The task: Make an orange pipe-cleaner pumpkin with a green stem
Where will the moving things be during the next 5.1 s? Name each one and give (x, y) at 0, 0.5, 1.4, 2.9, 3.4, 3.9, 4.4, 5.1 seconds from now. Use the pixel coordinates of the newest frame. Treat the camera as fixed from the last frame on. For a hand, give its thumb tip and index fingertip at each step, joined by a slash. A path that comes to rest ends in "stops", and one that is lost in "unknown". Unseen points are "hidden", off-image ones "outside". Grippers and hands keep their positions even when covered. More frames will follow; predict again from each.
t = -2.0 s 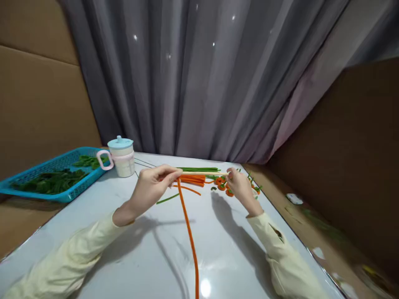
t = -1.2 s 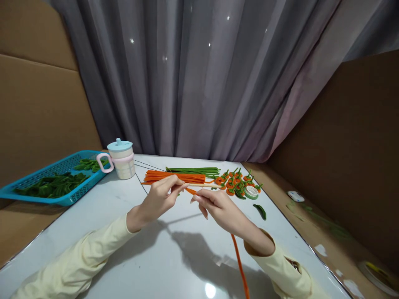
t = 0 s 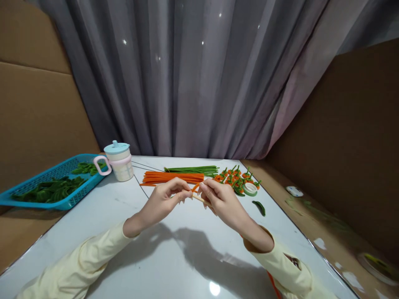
long orange pipe cleaner: (195, 189) (236, 227) (238, 234) (197, 207) (248, 231) (251, 230) (202, 225) (251, 226)
wooden stick: (201, 199) (217, 229) (211, 214) (211, 212) (229, 240) (229, 240) (232, 235) (218, 219)
left hand: (191, 192)/(190, 192) (190, 192)/(184, 194) (179, 208)/(199, 213) (192, 203)/(184, 217) (197, 221)/(195, 233) (192, 221)/(198, 233) (186, 219)/(208, 226) (185, 218)/(205, 216)
right hand: (200, 184)/(205, 199) (195, 190)/(198, 204) (196, 203)/(198, 219) (210, 199)/(201, 209) (199, 216)/(202, 227) (204, 226)/(205, 238) (205, 219)/(210, 230) (199, 213)/(203, 225)

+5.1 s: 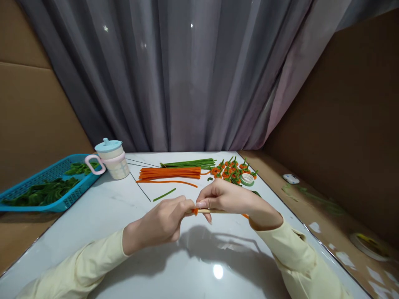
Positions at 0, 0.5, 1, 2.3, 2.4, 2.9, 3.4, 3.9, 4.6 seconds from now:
long orange pipe cleaner: (246, 216) (241, 218) (234, 238) (252, 255) (256, 258) (255, 253) (241, 235) (235, 240) (250, 246)
wooden stick: (213, 211) (224, 226) (213, 201) (198, 195) (199, 195) (200, 198) (220, 222) (217, 217) (193, 186)
left hand: (180, 212)/(199, 209) (196, 232)/(198, 237) (180, 207)/(192, 207) (186, 188)/(187, 202) (186, 187)/(187, 202) (184, 191)/(185, 192) (183, 202)/(189, 197) (185, 219)/(205, 211) (171, 184)/(183, 189)
right hand: (193, 207)/(198, 217) (199, 221)/(201, 229) (186, 206)/(187, 217) (206, 193)/(199, 194) (207, 194)/(199, 193) (206, 194)/(198, 196) (187, 200)/(195, 213) (192, 221)/(190, 230) (191, 199)/(190, 211)

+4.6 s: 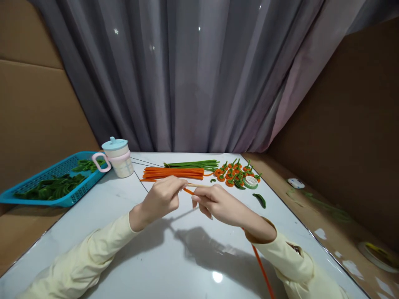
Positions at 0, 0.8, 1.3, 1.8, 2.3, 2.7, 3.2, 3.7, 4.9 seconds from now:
long orange pipe cleaner: (254, 249) (259, 251) (218, 255) (246, 197) (249, 242) (227, 242) (220, 242) (260, 254) (223, 239)
wooden stick: (197, 186) (220, 217) (207, 190) (195, 187) (213, 194) (211, 189) (194, 177) (204, 201) (210, 187)
left hand: (176, 184)/(188, 189) (191, 191)/(192, 189) (178, 186)/(188, 189) (175, 181)/(182, 189) (190, 179)/(187, 186) (185, 182)/(193, 185) (177, 183)/(189, 181) (182, 184)/(185, 194) (186, 177)/(190, 182)
right hand: (195, 200)/(194, 211) (192, 190)/(197, 204) (180, 195)/(182, 218) (213, 193)/(203, 193) (194, 181)/(202, 193) (190, 193)/(191, 199) (183, 190)/(183, 200) (208, 193)/(198, 194) (186, 184)/(187, 191)

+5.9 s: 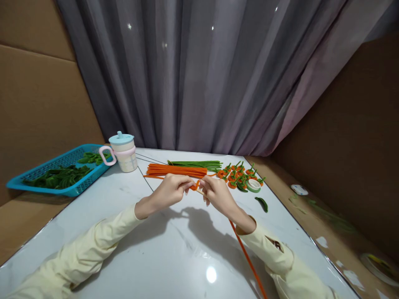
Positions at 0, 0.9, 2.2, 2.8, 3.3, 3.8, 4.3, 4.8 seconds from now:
long orange pipe cleaner: (239, 241) (245, 240) (258, 251) (236, 240) (190, 187) (197, 184) (228, 235) (234, 212)
wooden stick: (202, 194) (218, 212) (206, 201) (216, 196) (200, 182) (202, 189) (219, 195) (197, 178)
left hand: (192, 182)/(191, 192) (197, 188)/(191, 196) (187, 189)/(191, 200) (190, 187)/(201, 185) (179, 179)/(187, 183) (190, 182)/(196, 189) (193, 182)/(200, 186) (176, 174)/(183, 180)
right hand: (203, 184)/(201, 192) (206, 188)/(203, 197) (213, 194)/(204, 197) (196, 191)/(196, 200) (196, 197)/(188, 203) (207, 184)/(201, 188) (193, 192)/(196, 203) (193, 194)/(192, 203)

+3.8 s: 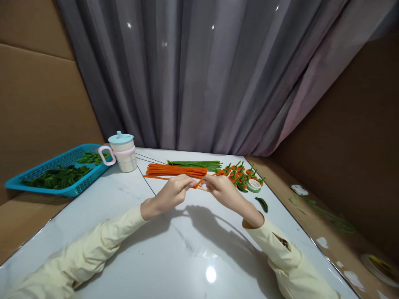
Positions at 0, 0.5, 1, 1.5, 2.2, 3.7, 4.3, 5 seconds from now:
long orange pipe cleaner: (198, 184) (230, 236) (236, 212) (198, 188) (222, 204) (225, 209) (230, 209) (241, 222)
wooden stick: (203, 189) (220, 195) (198, 178) (213, 201) (205, 196) (206, 197) (197, 197) (196, 197)
left hand: (191, 182)/(197, 189) (195, 182)/(201, 186) (177, 175)/(185, 180) (196, 187)/(192, 196) (185, 195)/(196, 193) (187, 192)/(191, 195) (188, 193)/(193, 197) (189, 196)/(194, 197)
right hand: (208, 184)/(202, 188) (194, 192)/(197, 203) (195, 194)/(193, 203) (212, 188)/(208, 194) (198, 208)/(195, 207) (197, 207)/(193, 204) (198, 197)/(192, 195) (196, 196)/(193, 198)

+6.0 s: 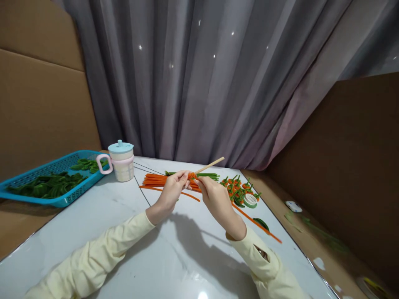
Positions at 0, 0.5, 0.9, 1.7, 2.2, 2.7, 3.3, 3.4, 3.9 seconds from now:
long orange pipe cleaner: (241, 211) (245, 203) (230, 230) (215, 202) (218, 206) (213, 199) (203, 186) (203, 185) (235, 234)
wooden stick: (209, 165) (217, 178) (214, 186) (209, 191) (211, 186) (207, 186) (221, 173) (222, 173) (225, 169)
left hand: (191, 170)/(192, 180) (194, 182)/(202, 180) (187, 188)/(206, 186) (199, 193)/(209, 189) (198, 185)/(200, 191) (203, 186)/(200, 197) (202, 177)/(198, 189) (201, 178)/(197, 188) (198, 178)/(201, 172)
right hand: (199, 180)/(195, 184) (206, 188)/(198, 190) (213, 185)/(211, 184) (212, 189)/(204, 196) (211, 190)/(206, 190) (213, 187)/(205, 194) (213, 189)/(213, 191) (207, 189)/(205, 191) (204, 182)/(200, 182)

